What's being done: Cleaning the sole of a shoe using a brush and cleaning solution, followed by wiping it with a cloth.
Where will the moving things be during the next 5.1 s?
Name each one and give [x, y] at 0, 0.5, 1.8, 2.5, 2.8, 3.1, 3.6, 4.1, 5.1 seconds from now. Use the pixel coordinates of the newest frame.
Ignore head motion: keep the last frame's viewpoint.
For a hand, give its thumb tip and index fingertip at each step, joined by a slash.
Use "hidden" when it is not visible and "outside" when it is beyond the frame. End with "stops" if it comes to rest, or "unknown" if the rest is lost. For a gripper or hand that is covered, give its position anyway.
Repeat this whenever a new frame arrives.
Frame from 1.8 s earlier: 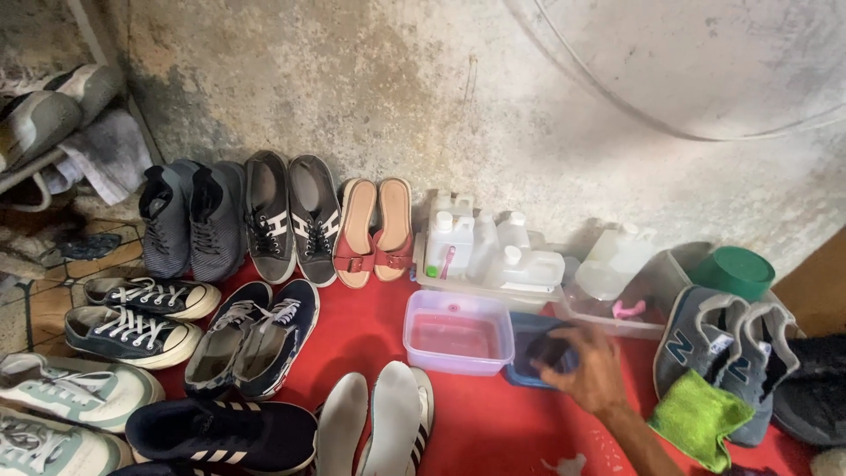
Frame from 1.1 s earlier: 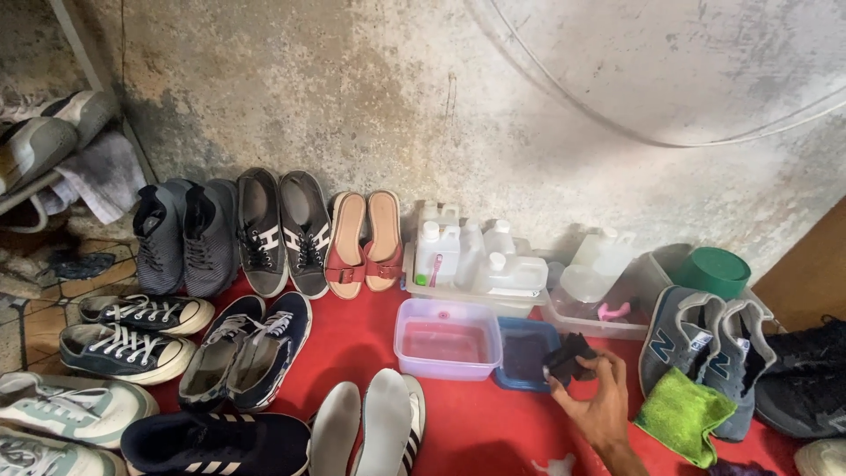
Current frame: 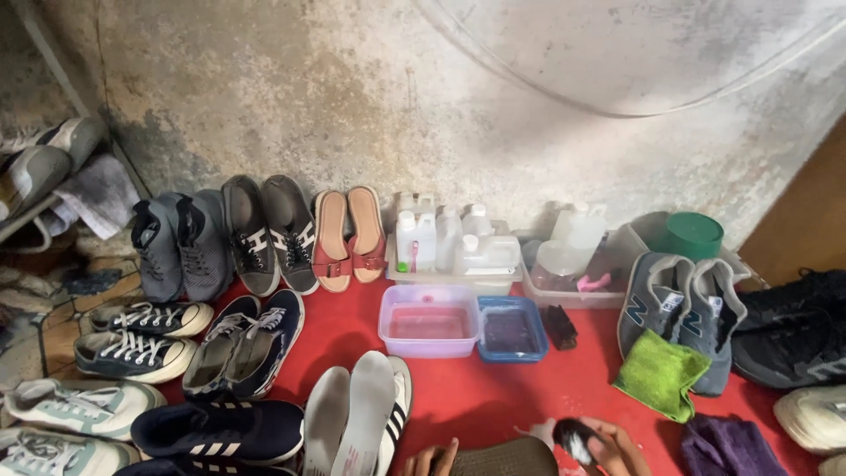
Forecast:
dark scrubbing brush: [579, 440] [590, 451] [512, 467] [528, 452] [513, 468] [515, 466] [529, 463] [533, 463] [508, 469]
striped sneaker with brown textured sole: [497, 465] [504, 473] outside outside outside outside outside outside outside
left hand: [438, 452]/[456, 439] [449, 467]/[468, 447] outside/[465, 448] outside/[462, 450] outside/[462, 450] outside/[462, 451] outside/[465, 452] outside/[463, 452] outside/[457, 447]
right hand: [593, 442]/[580, 424] [569, 464]/[599, 435] outside/[489, 446] [498, 456]/[507, 431] [481, 469]/[489, 445] [483, 475]/[488, 447] outside/[499, 448] [503, 473]/[509, 450] [476, 471]/[482, 446]

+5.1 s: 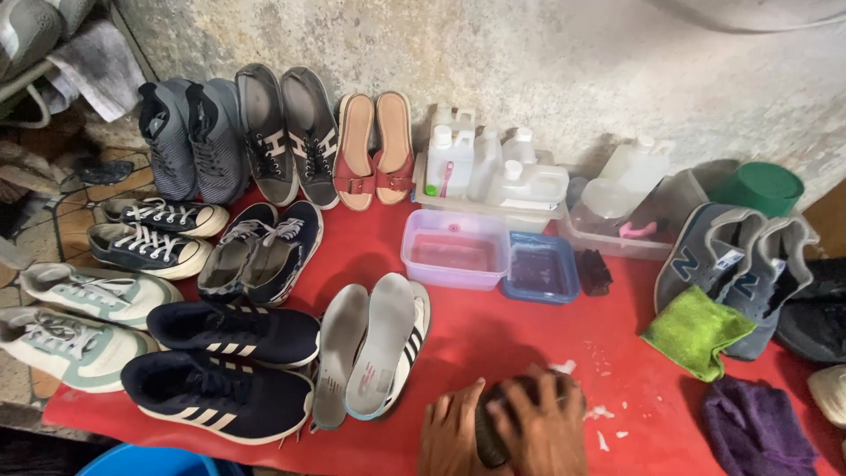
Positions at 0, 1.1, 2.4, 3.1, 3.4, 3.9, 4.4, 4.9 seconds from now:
dark scrubbing brush: [529, 406] [561, 413] [576, 423] [595, 417] [576, 424] [587, 407] [584, 388] [578, 383]
striped sneaker with brown textured sole: [500, 423] [508, 422] [514, 419] stops
left hand: [522, 454]/[479, 379] [522, 453]/[488, 391] [521, 446]/[489, 391] [518, 451]/[487, 389] [523, 452]/[487, 390] [478, 406]/[485, 387] [484, 393]/[484, 389] [478, 396]/[485, 389]
right hand: [495, 403]/[504, 381] [525, 424]/[533, 395] [543, 444]/[551, 416] [564, 415]/[575, 392] [543, 434]/[551, 414] [557, 411]/[563, 388] [568, 379]/[564, 363] [552, 378]/[562, 360]

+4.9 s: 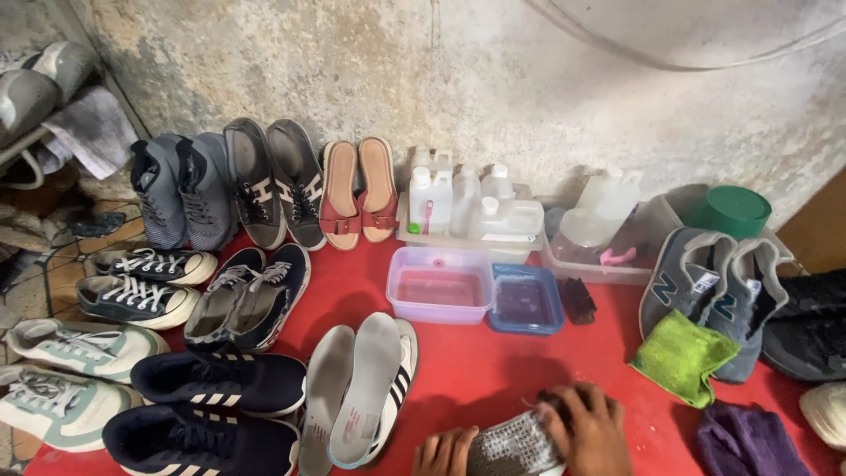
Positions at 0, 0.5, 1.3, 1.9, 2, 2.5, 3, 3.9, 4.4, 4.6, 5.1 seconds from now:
dark scrubbing brush: [568, 415] [555, 435] [545, 453] [531, 471] [545, 459] [542, 461] [545, 468] outside [545, 471] [554, 457] [553, 462]
left hand: [466, 434]/[474, 427] [461, 437]/[472, 421] outside/[474, 424] outside/[477, 420] outside/[476, 420] outside/[475, 419] outside/[473, 418] outside/[473, 419] outside/[474, 417] outside/[473, 418] [467, 452]/[473, 417]
right hand: [542, 412]/[551, 392] [520, 438]/[532, 413] [514, 457]/[522, 435] outside/[501, 462] [506, 466]/[515, 437] [505, 475]/[513, 460] [511, 465]/[517, 466] [505, 466]/[521, 461] [515, 455]/[517, 451] [515, 455]/[531, 438] [522, 458]/[526, 448]

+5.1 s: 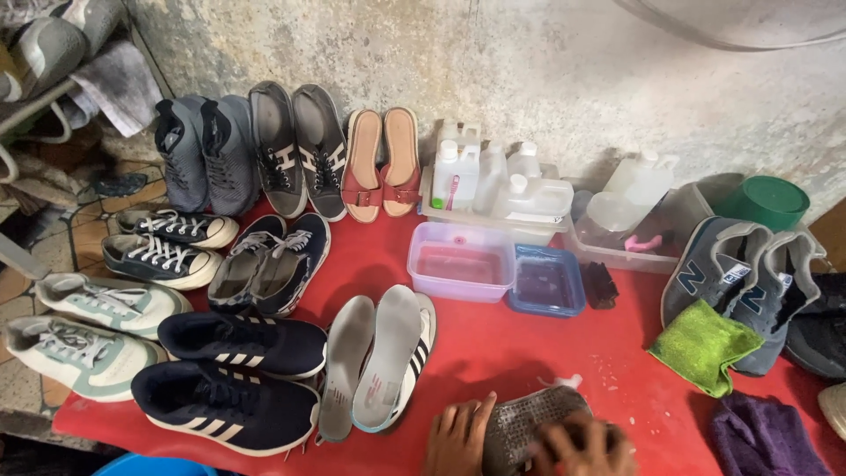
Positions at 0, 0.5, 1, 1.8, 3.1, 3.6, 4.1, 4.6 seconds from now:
dark scrubbing brush: [568, 440] [564, 450] [558, 458] [592, 440] [581, 413] [577, 404] [577, 392] [569, 396]
left hand: [483, 426]/[490, 393] [477, 423]/[489, 395] [488, 426]/[490, 394] [479, 411]/[491, 394] [482, 415]/[493, 396] [481, 413]/[491, 394] [477, 417]/[489, 393] [501, 433]/[487, 392]
right hand: [537, 435]/[542, 426] [533, 453]/[540, 436] [516, 459]/[525, 452] [564, 441]/[569, 429] [545, 427]/[554, 406] [543, 405]/[554, 388] [537, 394]/[550, 378] [531, 394]/[544, 381]

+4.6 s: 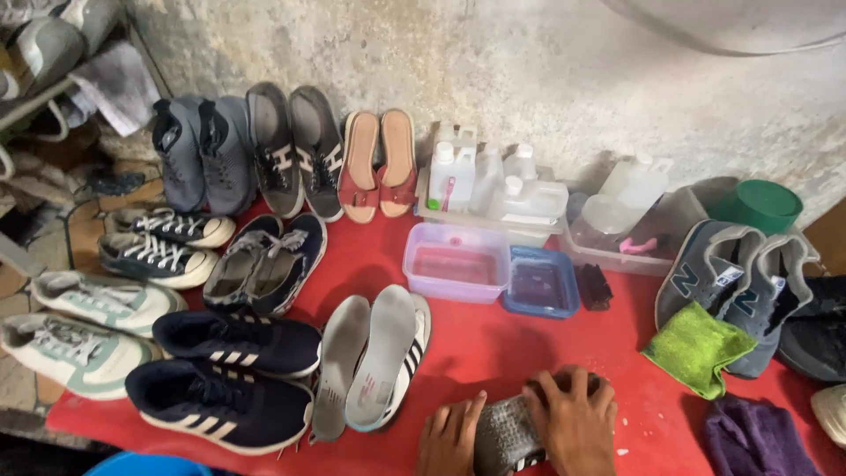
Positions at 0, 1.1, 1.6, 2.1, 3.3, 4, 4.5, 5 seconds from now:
dark scrubbing brush: [562, 397] [524, 407] [522, 409] [526, 411] [554, 416] [555, 424] [552, 435] [551, 451]
left hand: [494, 433]/[480, 392] [513, 473]/[479, 393] [503, 475]/[478, 390] outside/[479, 393] [508, 470]/[478, 392] [512, 470]/[480, 393] stops
right hand: [525, 394]/[537, 382] [486, 415]/[495, 400] [483, 422]/[489, 402] [488, 425]/[495, 408] [512, 425]/[525, 405] [511, 445]/[523, 421] [510, 455]/[523, 430] [515, 451]/[525, 436]

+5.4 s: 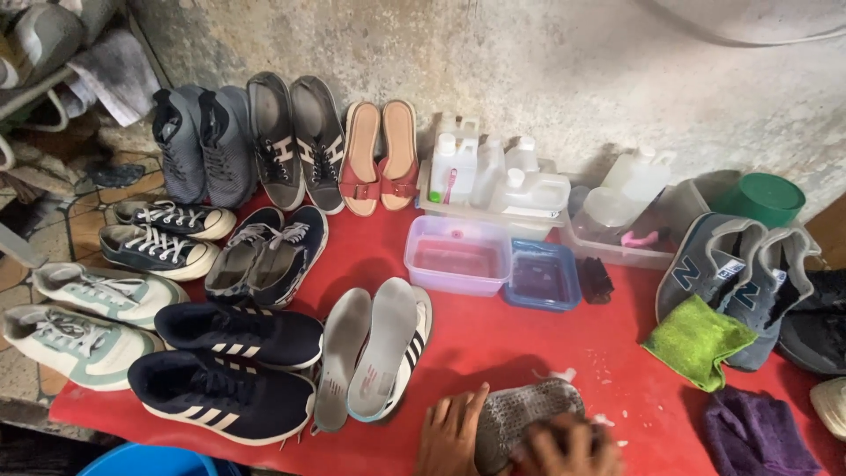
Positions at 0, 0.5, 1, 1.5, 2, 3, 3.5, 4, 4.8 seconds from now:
dark scrubbing brush: [558, 440] [596, 427] [611, 425] [606, 415] [598, 411] [575, 401] [562, 404] [554, 405] [543, 403]
left hand: [509, 445]/[483, 385] [470, 403]/[484, 386] [471, 402]/[484, 385] [472, 401]/[484, 387] [474, 399]/[485, 386] [475, 409]/[487, 383] [502, 462]/[483, 384] [509, 466]/[484, 384] [503, 471]/[484, 386]
right hand: [518, 433]/[534, 425] [564, 411]/[579, 404] [579, 413]/[593, 402] [577, 405]/[590, 392] [563, 417]/[571, 396] [534, 405]/[549, 383] [520, 414]/[532, 395] [515, 410]/[530, 395] [502, 404]/[518, 391]

